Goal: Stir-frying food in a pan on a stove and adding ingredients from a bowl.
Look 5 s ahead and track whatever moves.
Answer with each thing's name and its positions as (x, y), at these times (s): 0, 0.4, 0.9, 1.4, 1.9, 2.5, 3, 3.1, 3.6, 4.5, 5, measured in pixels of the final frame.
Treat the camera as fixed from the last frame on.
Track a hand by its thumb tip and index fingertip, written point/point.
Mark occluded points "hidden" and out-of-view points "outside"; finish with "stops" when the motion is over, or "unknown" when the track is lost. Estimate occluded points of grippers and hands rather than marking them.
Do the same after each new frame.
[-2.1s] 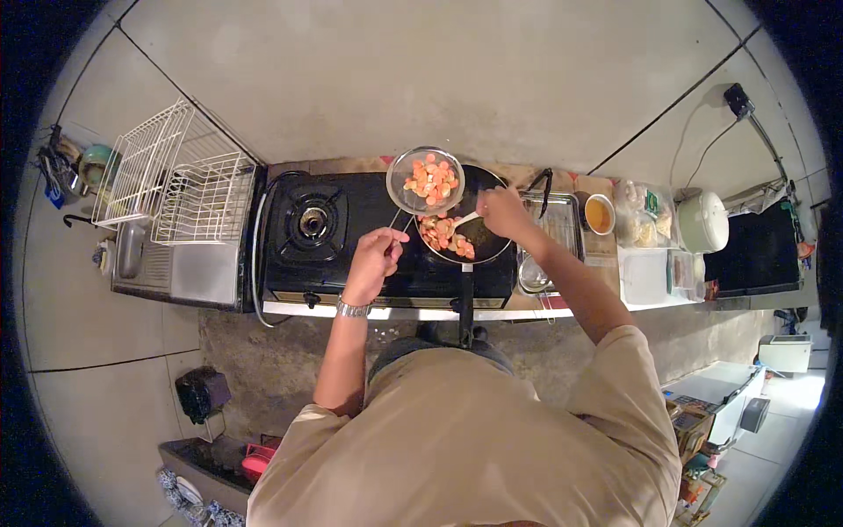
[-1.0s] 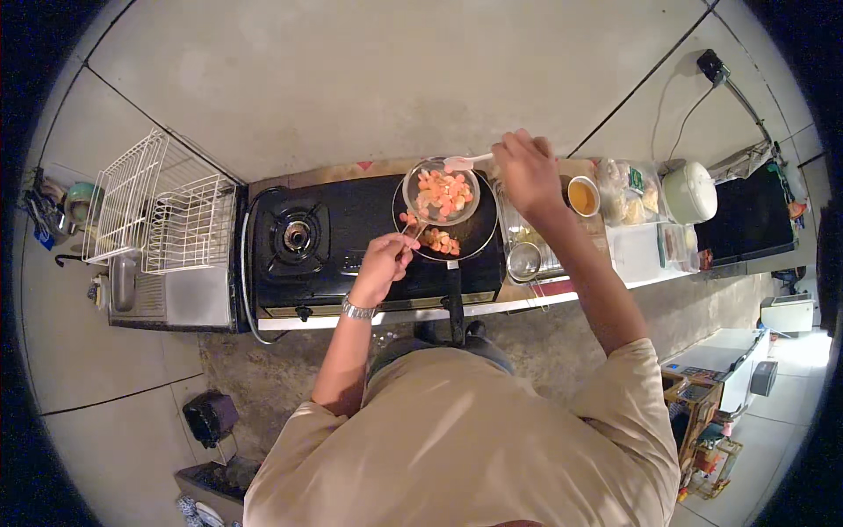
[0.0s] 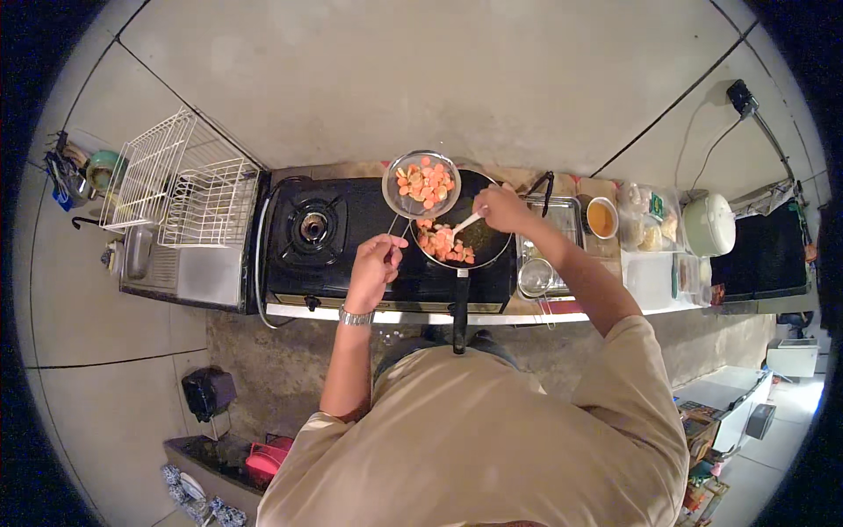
large metal mesh strainer: (421, 186) (427, 177) (444, 186) (445, 192) (435, 181) (429, 175) (435, 182) (450, 189) (463, 185) (449, 180) (438, 179)
cream spatula: (461, 227) (469, 224) (504, 187) (514, 169) (477, 237) (466, 229) (493, 193) (491, 183) (503, 183) (505, 213) (467, 228)
left hand: (389, 237)/(405, 246) (394, 228)/(409, 235) (408, 231)/(422, 239) (407, 238)/(421, 247) (398, 228)/(413, 239) (393, 222)/(407, 231) (401, 226)/(415, 235) (410, 233)/(424, 241) (424, 234)/(438, 241) (405, 231)/(420, 237) (402, 235)/(418, 241)
right hand: (485, 212)/(480, 212) (494, 209)/(492, 209) (536, 182)/(538, 181) (550, 176)/(552, 173) (502, 232)/(499, 227) (488, 217)/(491, 218) (521, 188)/(525, 186) (513, 180)/(518, 178) (540, 205)/(543, 197) (533, 227)/(529, 215) (490, 233)/(483, 225)

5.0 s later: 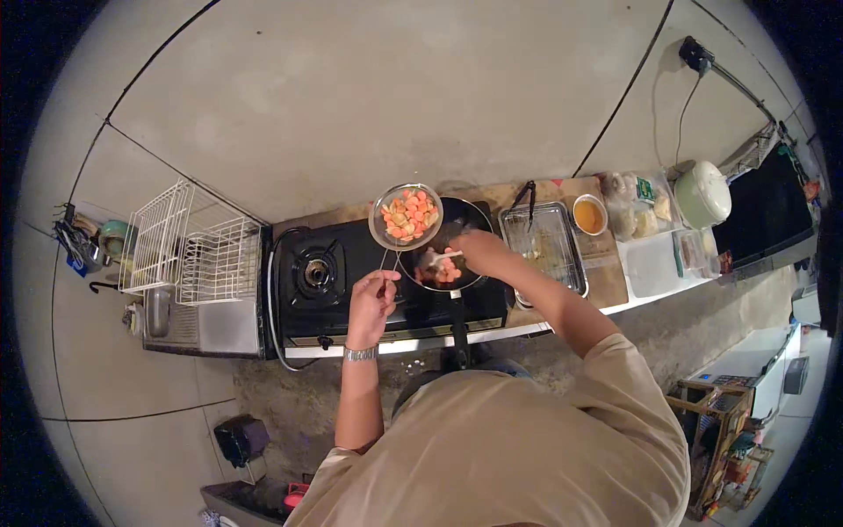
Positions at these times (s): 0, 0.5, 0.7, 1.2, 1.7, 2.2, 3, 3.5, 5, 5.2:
cream spatula: (447, 256) (462, 268) (470, 239) (471, 251) (461, 266) (479, 220) (470, 231) (449, 263) (477, 238) (470, 253)
right hand: (468, 257)/(461, 250) (481, 267)/(475, 260) (501, 236)/(492, 229) (482, 225)/(484, 225) (486, 246)/(484, 248) (508, 212)/(509, 213) (488, 216)/(487, 213) (472, 244)/(470, 247) (494, 220)/(491, 219) (487, 233)/(484, 234)

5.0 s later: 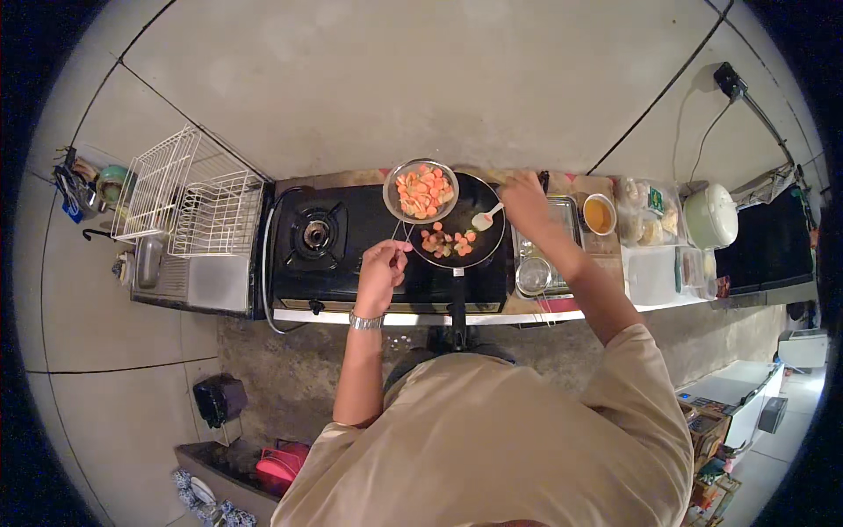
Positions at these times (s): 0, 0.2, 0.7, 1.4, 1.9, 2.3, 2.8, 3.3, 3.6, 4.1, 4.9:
large metal mesh strainer: (420, 192) (417, 194) (414, 185) (437, 188) (440, 197) (448, 195) (442, 194) (445, 203) (445, 207) (451, 196) (446, 194)
cream spatula: (489, 215) (479, 229) (464, 242) (472, 169) (479, 185) (479, 197) (567, 246) (553, 249) stops
black tongs: (544, 182) (544, 182) (544, 182) (544, 182) (544, 182) (544, 182) (544, 182) (544, 182) (544, 192) (562, 267) (420, 295)
left hand: (393, 242)/(409, 249) (391, 243)/(406, 249) (390, 236)/(405, 240) (405, 238)/(420, 243) (411, 249)/(427, 255) (419, 247)/(435, 252) (415, 249)/(430, 252) (422, 259)/(436, 263) (418, 264)/(431, 267) (411, 237)/(424, 245) (403, 221)/(414, 231)
right hand: (509, 199)/(506, 197) (499, 211)/(497, 211) (488, 219)/(487, 223) (507, 173)/(501, 165) (509, 220)/(506, 208) (511, 233)/(508, 223) (581, 269)/(583, 259) (555, 193)/(542, 180) (553, 192)/(541, 179) (564, 294)/(579, 276) (418, 307)/(438, 308)

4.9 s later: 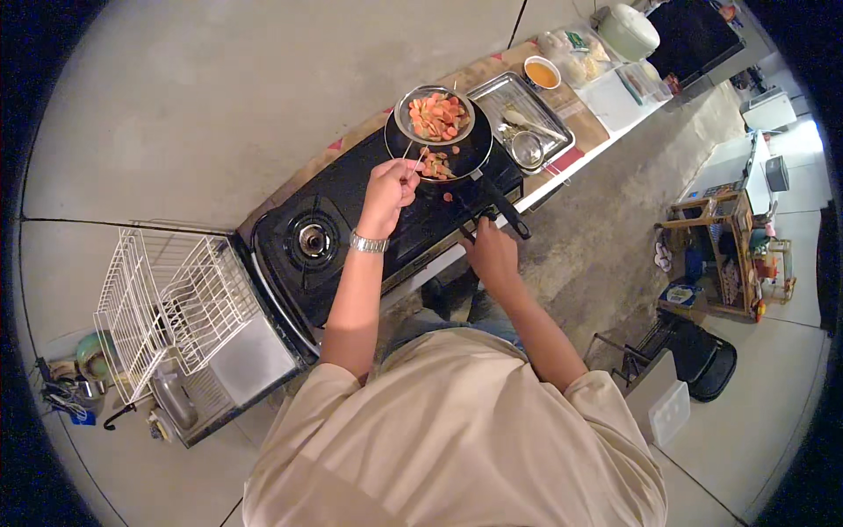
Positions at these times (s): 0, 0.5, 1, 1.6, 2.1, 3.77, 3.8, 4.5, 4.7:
large metal mesh strainer: (433, 116) (429, 118) (430, 118) (426, 117) (425, 129) stops
black tongs: (468, 224) (470, 211) (473, 209) (497, 210) (528, 112) (493, 102) (499, 102) (478, 151) (473, 146)
left hand: (407, 166)/(424, 169) (400, 161)/(418, 167) (399, 161)/(416, 167) (396, 159)/(413, 164) (403, 183)/(419, 187) (419, 194)/(433, 190) unknown
right hand: (465, 242)/(484, 230) (474, 237)/(487, 230) (480, 234)/(484, 227) (491, 224)/(508, 217) (535, 140)/(543, 123) (508, 125)/(500, 100) (514, 124)/(505, 97) (491, 167)/(493, 151) (490, 158)/(492, 146)

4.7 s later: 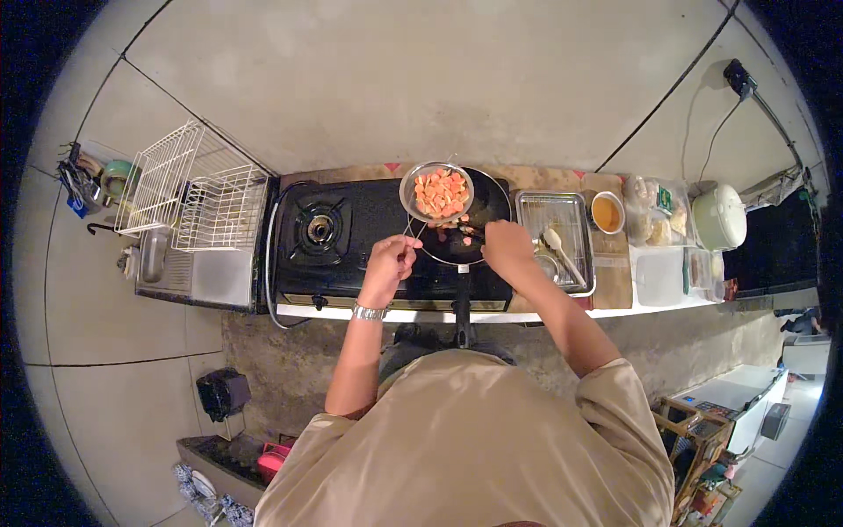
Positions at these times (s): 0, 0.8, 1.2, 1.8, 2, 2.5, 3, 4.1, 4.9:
large metal mesh strainer: (436, 194) (453, 204) (430, 197) (432, 193) (435, 196) (444, 204) (433, 201) (437, 204) (429, 202)
black tongs: (469, 232) (487, 199) (507, 221) (471, 232) (482, 231) (497, 204) (517, 220) (504, 210) (496, 224)
left hand: (405, 244)/(420, 247) (421, 257)/(435, 258) (407, 252)/(420, 253) (409, 248)/(423, 249) (409, 249)/(423, 251) (417, 254)/(431, 257) (409, 256)/(423, 259) (413, 261)/(425, 258) (405, 258)/(420, 260)
right hand: (486, 250)/(495, 241) (506, 219)/(514, 201) (521, 242)/(536, 222) (484, 249)/(494, 238) (492, 247)/(504, 238) (511, 224)/(518, 207) (528, 237)/(543, 221) (522, 231)/(529, 215) (510, 233)/(519, 223)

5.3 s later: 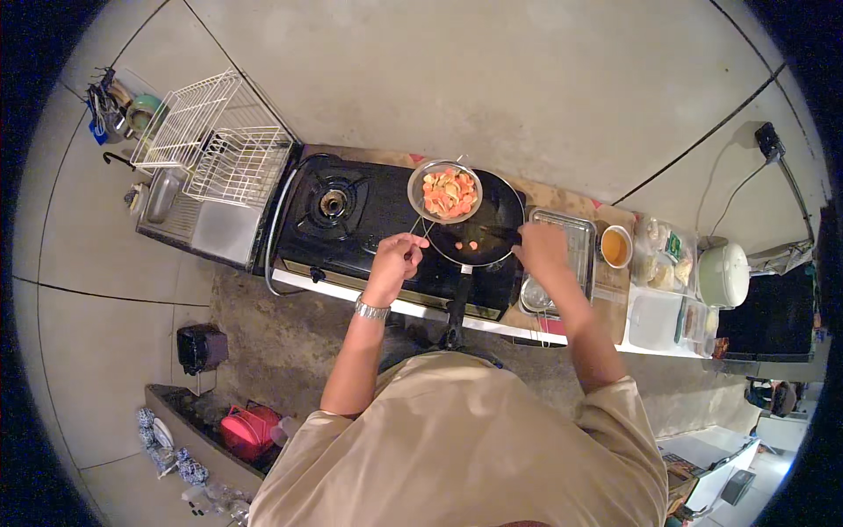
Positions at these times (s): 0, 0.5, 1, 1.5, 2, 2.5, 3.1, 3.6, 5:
large metal mesh strainer: (444, 192) (458, 198) (443, 184) (440, 174) (437, 169) (436, 167) (439, 167) (448, 178) (441, 160)
black tongs: (502, 235) (503, 216) (493, 244) (483, 241) (468, 240) (467, 239) (490, 226) (491, 192) (486, 222)
left hand: (413, 242)/(426, 245) (422, 244)/(435, 249) (409, 229)/(423, 235) (402, 217)/(415, 222) (399, 210)/(411, 215) (398, 208)/(410, 213) (401, 208)/(413, 215) (408, 216)/(420, 226) (403, 202)/(416, 209)
right hand: (519, 251)/(527, 238) (520, 242)/(531, 218) (512, 255)/(514, 252) (504, 251)/(503, 253) (484, 255)/(489, 253) (483, 254)/(489, 251) (502, 245)/(513, 230) (504, 217)/(514, 193) (497, 243)/(509, 232)

